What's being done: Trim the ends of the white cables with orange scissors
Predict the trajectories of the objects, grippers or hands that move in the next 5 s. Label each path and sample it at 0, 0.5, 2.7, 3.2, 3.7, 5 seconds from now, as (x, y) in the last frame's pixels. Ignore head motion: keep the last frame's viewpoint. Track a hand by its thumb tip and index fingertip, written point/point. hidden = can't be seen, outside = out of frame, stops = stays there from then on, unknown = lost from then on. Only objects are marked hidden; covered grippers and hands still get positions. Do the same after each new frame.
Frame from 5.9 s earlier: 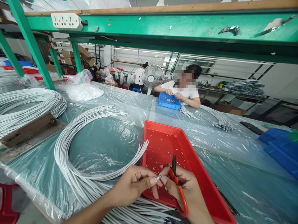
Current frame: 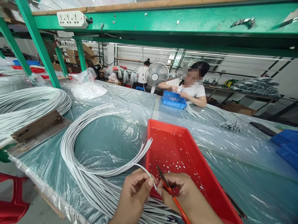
orange-handled scissors: (171, 193) (171, 179) hidden hidden hidden (183, 199)
left hand: (154, 175)/(162, 189) (152, 177)/(160, 182) (152, 169)/(151, 182) (152, 167)/(149, 181) (154, 175)/(152, 186) (155, 171)/(153, 187)

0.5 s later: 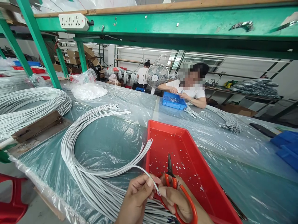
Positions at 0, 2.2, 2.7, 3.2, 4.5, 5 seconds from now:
orange-handled scissors: (171, 180) hidden hidden hidden (183, 200) (195, 170)
single white cable: (148, 174) (146, 169) (145, 169) (146, 174) (146, 171) (148, 171)
left hand: (152, 178)/(160, 183) (153, 170)/(151, 183) (152, 168)/(149, 182) (154, 176)/(152, 187) (155, 172)/(153, 187) (156, 173)/(157, 187)

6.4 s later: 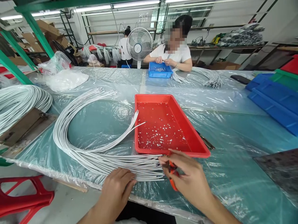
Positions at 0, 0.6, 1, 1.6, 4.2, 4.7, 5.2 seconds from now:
orange-handled scissors: (172, 172) (159, 187) (162, 188) (163, 187) hidden hidden (177, 149)
left hand: (134, 179)/(139, 178) (133, 177)/(136, 181) (136, 175)/(136, 181) (136, 176)/(138, 179) (123, 133)/(124, 123) (128, 148)/(130, 132) (142, 126)/(144, 126)
right hand: (169, 166)/(161, 163) (163, 187)/(150, 184) (165, 188)/(155, 183) (163, 185)/(156, 183) unknown

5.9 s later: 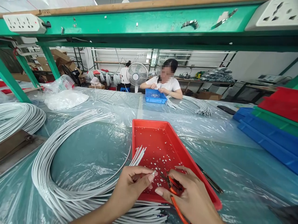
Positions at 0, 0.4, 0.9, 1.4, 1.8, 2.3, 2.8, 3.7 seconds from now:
single white cable: (153, 174) (152, 178) (152, 181) (152, 182) (151, 181) (151, 177) (151, 179) (154, 182)
left hand: (155, 176)/(159, 177) (156, 179)/(157, 187) (155, 181)/(160, 191) (154, 180)/(159, 195) (150, 182)/(157, 193) (151, 178)/(153, 184) (152, 180)/(155, 187) (151, 183)/(159, 182)
right hand: (159, 185)/(176, 193) (158, 185)/(177, 196) (159, 186)/(179, 199) (160, 185)/(179, 199) (160, 186)/(179, 200) (158, 182)/(157, 182) (153, 186)/(150, 178) (154, 185)/(154, 176)

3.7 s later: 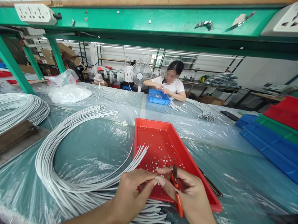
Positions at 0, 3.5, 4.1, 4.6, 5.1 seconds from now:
orange-handled scissors: (176, 187) hidden (177, 203) (164, 187) hidden
single white cable: (157, 179) (143, 182) (145, 185) (145, 187) (143, 185)
left hand: (155, 180)/(163, 180) (155, 186)/(158, 197) (157, 192)/(164, 195) (156, 191)/(162, 193) (154, 188)/(156, 198)

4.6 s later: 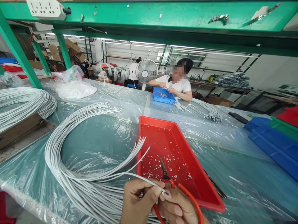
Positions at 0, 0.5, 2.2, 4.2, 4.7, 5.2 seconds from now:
orange-handled scissors: (169, 183) hidden (182, 202) (172, 205) (187, 159) (174, 152)
single white cable: (150, 182) (147, 179) (149, 174) (150, 174) hidden hidden
left hand: (161, 185)/(167, 188) (159, 182)/(160, 192) (160, 177)/(159, 190) (163, 177)/(161, 190) unknown

